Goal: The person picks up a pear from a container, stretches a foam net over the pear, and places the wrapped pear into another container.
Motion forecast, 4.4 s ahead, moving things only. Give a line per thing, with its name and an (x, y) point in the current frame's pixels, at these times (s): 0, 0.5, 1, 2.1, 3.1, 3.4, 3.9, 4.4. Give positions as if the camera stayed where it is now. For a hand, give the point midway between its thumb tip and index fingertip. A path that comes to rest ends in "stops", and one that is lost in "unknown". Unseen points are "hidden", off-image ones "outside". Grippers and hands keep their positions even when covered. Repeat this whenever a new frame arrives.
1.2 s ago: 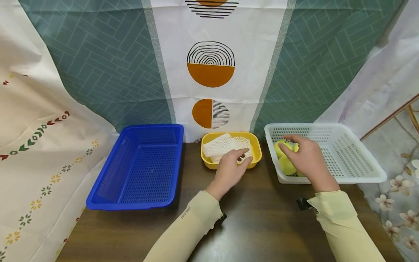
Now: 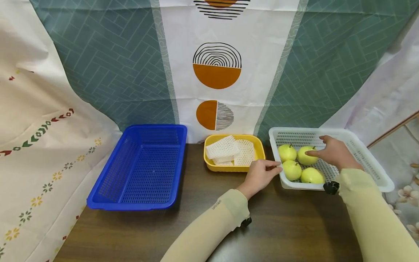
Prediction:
yellow-green pear: (307, 156) (307, 156) (306, 154) (305, 154) (308, 145) (297, 142) (273, 144) (253, 155)
left hand: (280, 166) (280, 166) (280, 167) (280, 166) (279, 166) (280, 166) (258, 156) (242, 156)
right hand: (312, 146) (310, 148) (306, 153) (304, 156) (308, 145) (298, 142) (274, 144) (251, 157)

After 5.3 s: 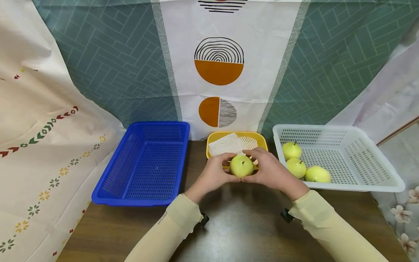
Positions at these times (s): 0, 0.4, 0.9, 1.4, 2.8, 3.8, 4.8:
yellow-green pear: (242, 167) (240, 172) (240, 180) (241, 184) stops
left hand: (238, 167) (236, 173) (237, 182) (237, 185) (236, 185) (212, 155) (210, 157)
right hand: (241, 167) (239, 175) (239, 182) (240, 186) (240, 186) (249, 152) (246, 151)

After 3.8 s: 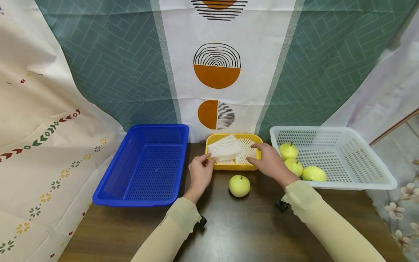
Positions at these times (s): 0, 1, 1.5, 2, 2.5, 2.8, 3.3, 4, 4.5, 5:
white foam net: (246, 151) (246, 150) (245, 150) (243, 151) (244, 151) (246, 149) (248, 143) (252, 138) (247, 138) (233, 146)
left hand: (211, 156) (209, 158) (210, 159) (210, 159) (210, 159) (210, 159) (210, 159) (210, 159) (210, 156) (232, 155)
right hand: (247, 153) (244, 152) (242, 154) (242, 157) (245, 154) (247, 148) (250, 142) (254, 140) (250, 138) (237, 147)

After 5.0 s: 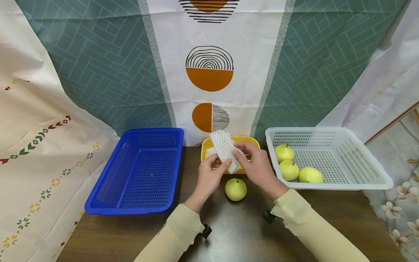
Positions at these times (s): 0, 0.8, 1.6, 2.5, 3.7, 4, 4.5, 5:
white foam net: (225, 150) (221, 142) (229, 158) (231, 160) (229, 167) (229, 169) (235, 167) (236, 176)
left hand: (227, 158) (216, 150) (227, 160) (228, 161) (226, 163) (224, 164) (226, 165) (228, 175)
right hand: (231, 150) (229, 160) (235, 155) (232, 159) (237, 159) (238, 158) (243, 166) (241, 178)

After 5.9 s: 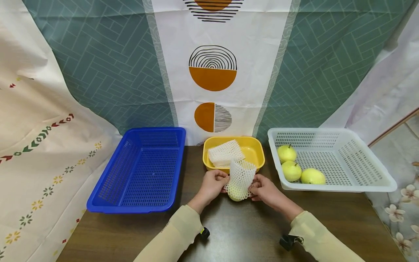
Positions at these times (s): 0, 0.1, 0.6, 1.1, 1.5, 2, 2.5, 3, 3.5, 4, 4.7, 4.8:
yellow-green pear: (237, 190) (237, 190) (237, 190) (237, 189) (234, 189) (229, 189) stops
white foam net: (240, 179) (240, 179) (239, 180) (239, 178) (236, 180) (230, 180) (229, 181) (228, 182) stops
left hand: (228, 178) (228, 178) (229, 179) (236, 185) (233, 188) (227, 189) stops
right hand: (247, 185) (247, 183) (239, 185) (237, 187) (233, 188) (228, 189) stops

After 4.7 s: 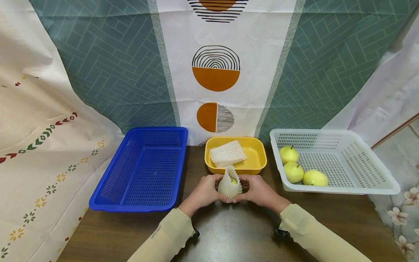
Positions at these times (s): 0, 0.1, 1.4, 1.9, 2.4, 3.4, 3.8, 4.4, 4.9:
yellow-green pear: (230, 188) (230, 188) (231, 164) (231, 159) (233, 158) (233, 157) (230, 161) (229, 156) (224, 154)
white foam net: (230, 185) (230, 185) (232, 159) (232, 155) (234, 154) (232, 152) (230, 155) (229, 152) (224, 151)
left hand: (228, 190) (227, 190) (224, 165) (223, 161) (224, 163) (227, 158) (227, 160) (222, 155) (219, 155)
right hand: (230, 191) (230, 191) (236, 163) (237, 160) (237, 159) (235, 161) (232, 163) (233, 157) (232, 156)

